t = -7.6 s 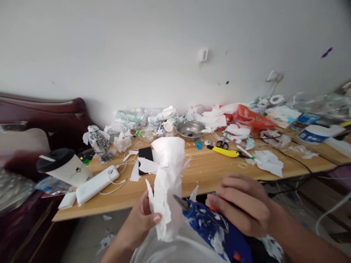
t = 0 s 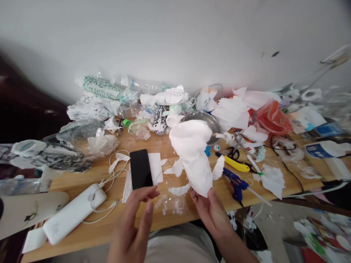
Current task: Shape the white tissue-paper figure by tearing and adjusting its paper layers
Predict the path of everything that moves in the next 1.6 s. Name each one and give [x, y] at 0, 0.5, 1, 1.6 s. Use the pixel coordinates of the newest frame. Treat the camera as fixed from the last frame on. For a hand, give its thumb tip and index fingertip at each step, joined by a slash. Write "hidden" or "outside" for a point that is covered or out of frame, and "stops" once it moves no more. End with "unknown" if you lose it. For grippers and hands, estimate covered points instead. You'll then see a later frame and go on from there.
white tissue-paper figure: [194, 156] [206, 152] [187, 202] outside
left hand: [152, 205]/[158, 193] [218, 249]/[208, 201] [196, 234]/[189, 210] outside
right hand: [210, 187]/[204, 177] [212, 194]/[217, 183] [215, 246]/[239, 249] outside

